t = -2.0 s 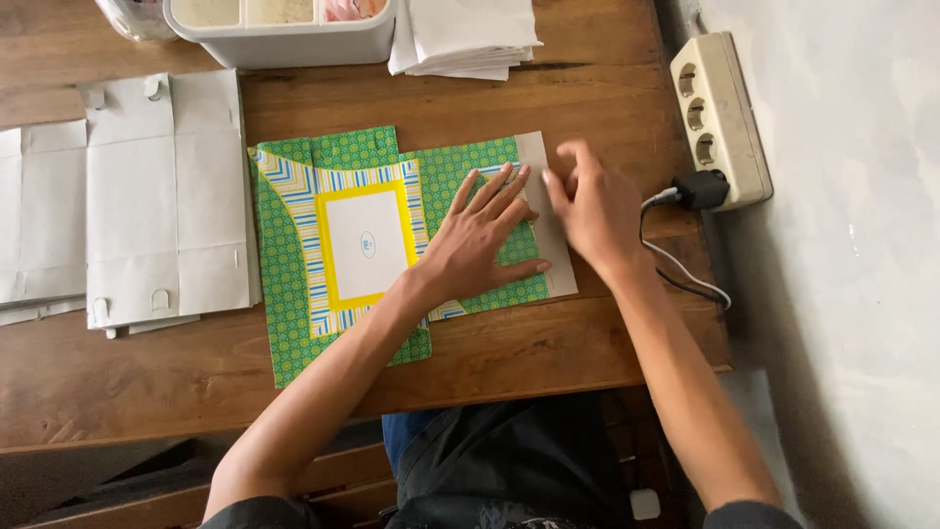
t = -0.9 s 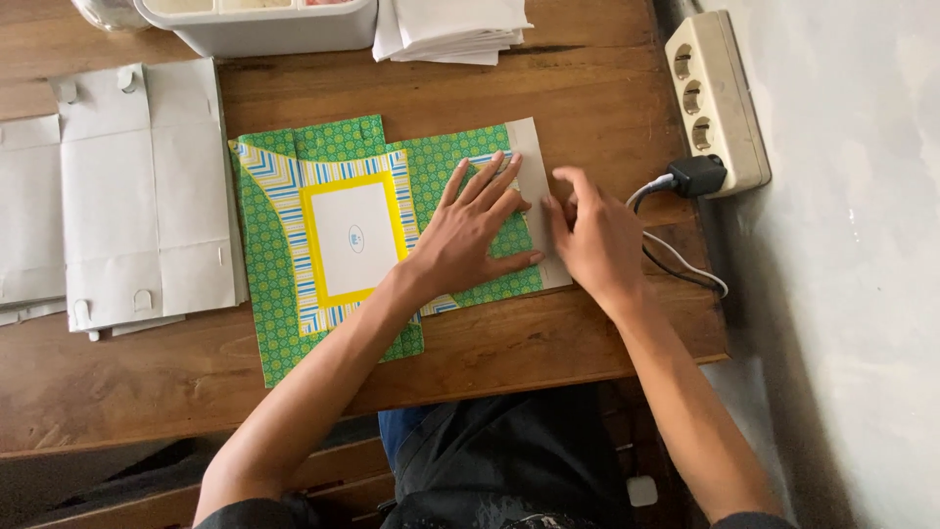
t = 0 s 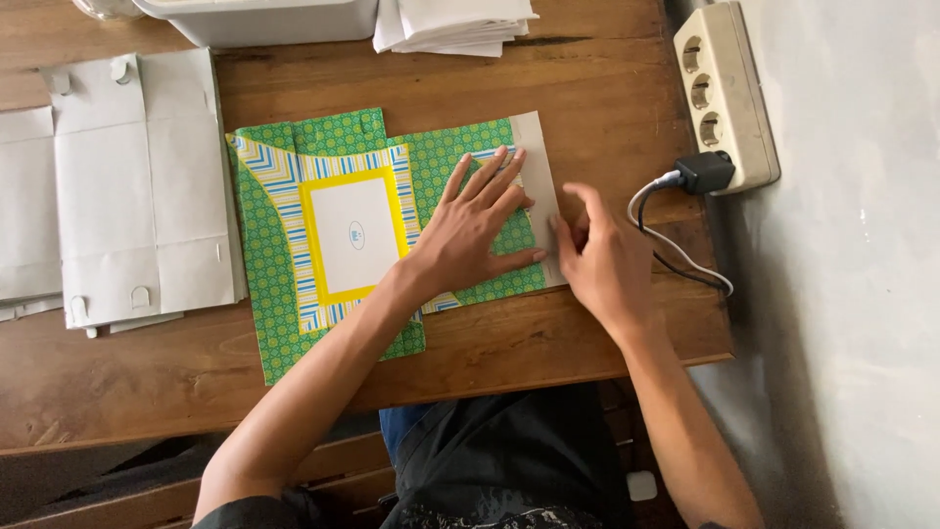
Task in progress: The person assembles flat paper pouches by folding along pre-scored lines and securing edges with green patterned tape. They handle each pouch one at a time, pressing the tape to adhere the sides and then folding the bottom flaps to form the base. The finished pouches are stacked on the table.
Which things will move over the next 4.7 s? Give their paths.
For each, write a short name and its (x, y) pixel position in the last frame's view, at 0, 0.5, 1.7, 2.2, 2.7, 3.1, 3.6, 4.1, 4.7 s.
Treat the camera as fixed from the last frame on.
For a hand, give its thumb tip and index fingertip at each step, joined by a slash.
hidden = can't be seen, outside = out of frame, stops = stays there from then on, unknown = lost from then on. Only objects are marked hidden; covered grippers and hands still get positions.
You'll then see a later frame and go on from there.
right hand: (557, 218)/(567, 189) (559, 231)/(572, 203) (552, 201)/(565, 167) (562, 241)/(576, 211) (547, 173)/(559, 148) (546, 159)/(556, 132) (557, 226)/(567, 199) (550, 174)/(560, 151) (544, 154)/(556, 129)

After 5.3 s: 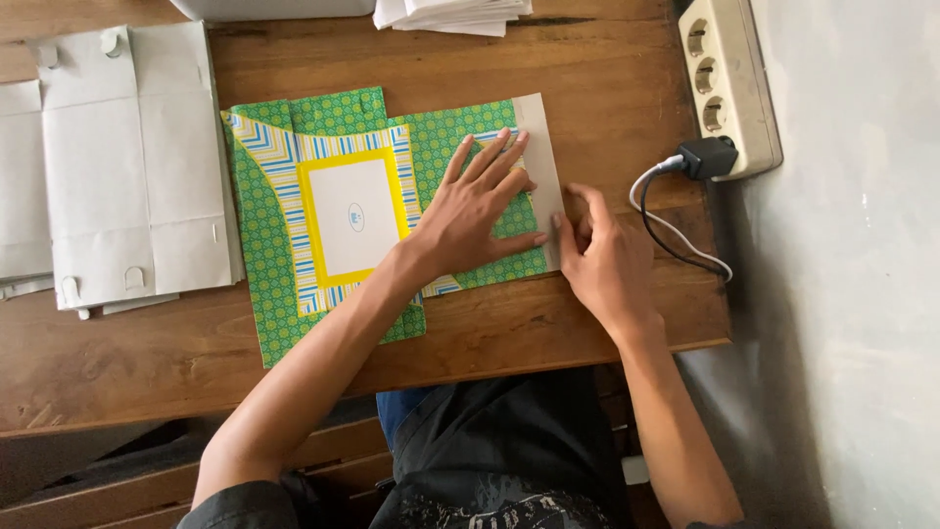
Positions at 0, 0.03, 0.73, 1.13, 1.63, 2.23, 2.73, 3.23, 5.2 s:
green patterned cardboard box blank: (402, 207) (403, 207) (402, 208) (404, 207) (403, 208) (401, 217) (449, 260) (175, 260) hidden
left hand: (551, 244)/(529, 193) (551, 244)/(529, 193) (549, 244)/(531, 191) (547, 239)/(529, 193) (548, 239)/(530, 194) (501, 200)/(497, 171) (458, 376)/(463, 327) (405, 317)/(394, 301) unknown
right hand: (561, 217)/(571, 191) (562, 220)/(572, 193) (554, 157)/(562, 134) (552, 149)/(561, 125) (550, 137)/(558, 120) (579, 184)/(559, 170) (619, 297)/(640, 272) (512, 352)/(539, 325) (512, 254)/(505, 254)

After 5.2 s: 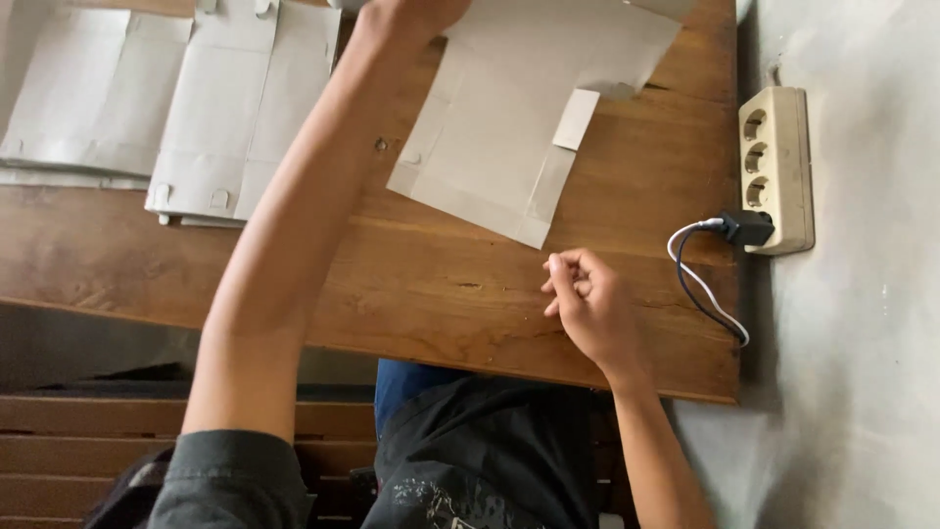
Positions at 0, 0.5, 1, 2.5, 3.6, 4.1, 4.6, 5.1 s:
green patterned cardboard box blank: hidden (524, 51) (513, 110) (508, 127) stops
right hand: (555, 260)/(546, 261) (537, 253)/(530, 221) (560, 286)/(544, 264) (565, 288)/(558, 276) (556, 281)/(567, 229) (556, 261)/(578, 218) (555, 278)/(570, 222) (556, 269)/(579, 219)

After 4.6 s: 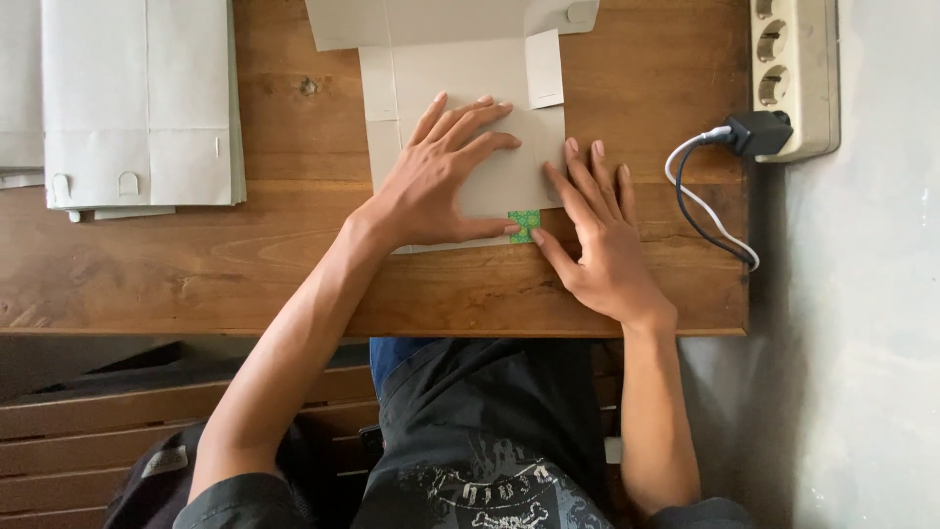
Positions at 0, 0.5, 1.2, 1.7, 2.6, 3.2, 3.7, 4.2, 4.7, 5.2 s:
right hand: (535, 231)/(546, 161) (534, 221)/(555, 157) (530, 220)/(553, 159) (529, 225)/(553, 159) (532, 236)/(549, 163) (530, 204)/(552, 161) (531, 235)/(545, 167) (530, 210)/(546, 167) (532, 243)/(540, 173) (532, 212)/(541, 172)

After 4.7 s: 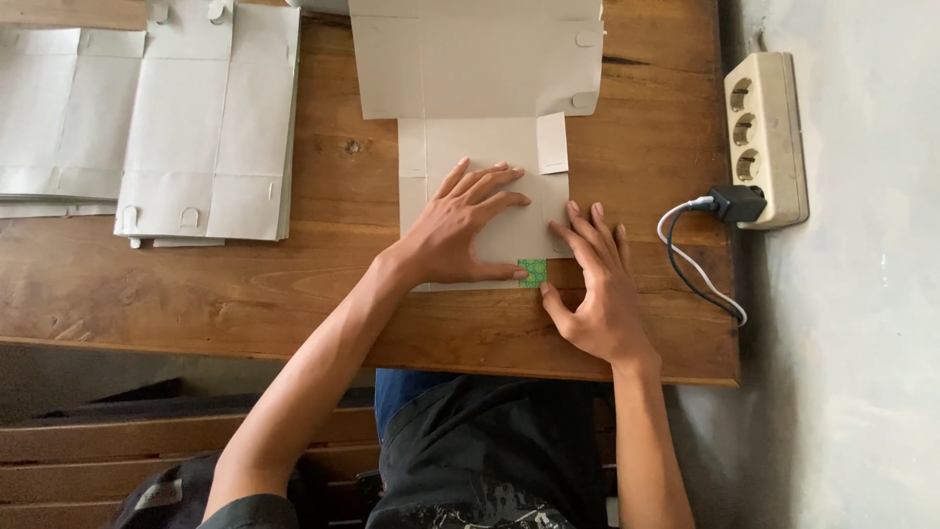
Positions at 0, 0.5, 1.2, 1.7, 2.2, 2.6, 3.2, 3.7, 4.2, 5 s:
left hand: (526, 281)/(528, 207) (521, 281)/(526, 209) (426, 338)/(399, 307) (427, 338)/(432, 310) (429, 335)/(449, 308) (419, 333)/(440, 307) (431, 276)/(424, 252) (430, 290)/(426, 255) (432, 282)/(425, 253) (429, 295)/(427, 250)
right hand: (539, 288)/(547, 227) (540, 261)/(549, 227) (545, 282)/(548, 226) (546, 273)/(538, 230) (470, 274)/(499, 265) (464, 274)/(502, 262) (456, 281)/(500, 260) stops

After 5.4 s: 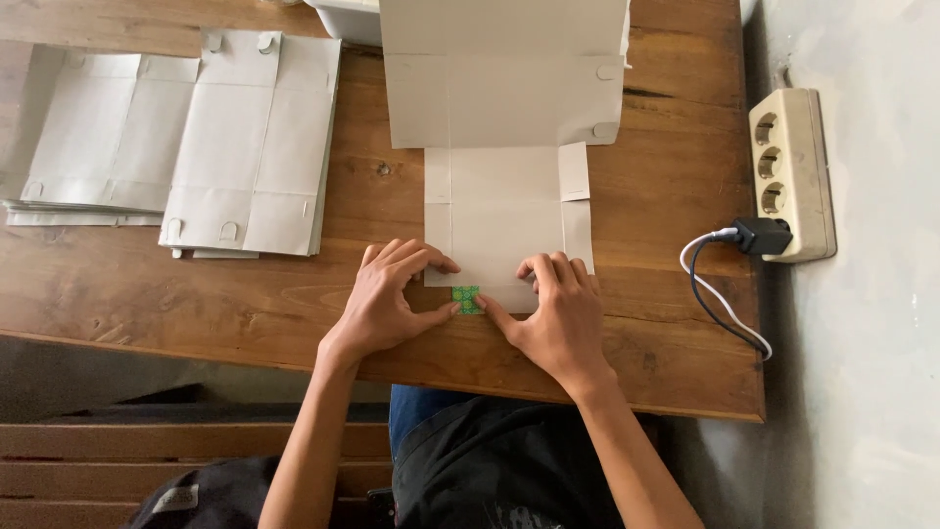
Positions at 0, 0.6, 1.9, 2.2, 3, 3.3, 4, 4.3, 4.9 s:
left hand: (454, 313)/(451, 273) (454, 306)/(455, 275) (455, 299)/(455, 285) (456, 301)/(454, 284) (458, 294)/(456, 282) (460, 296)/(455, 281) (456, 303)/(455, 279) (455, 306)/(453, 277) (454, 311)/(452, 277)

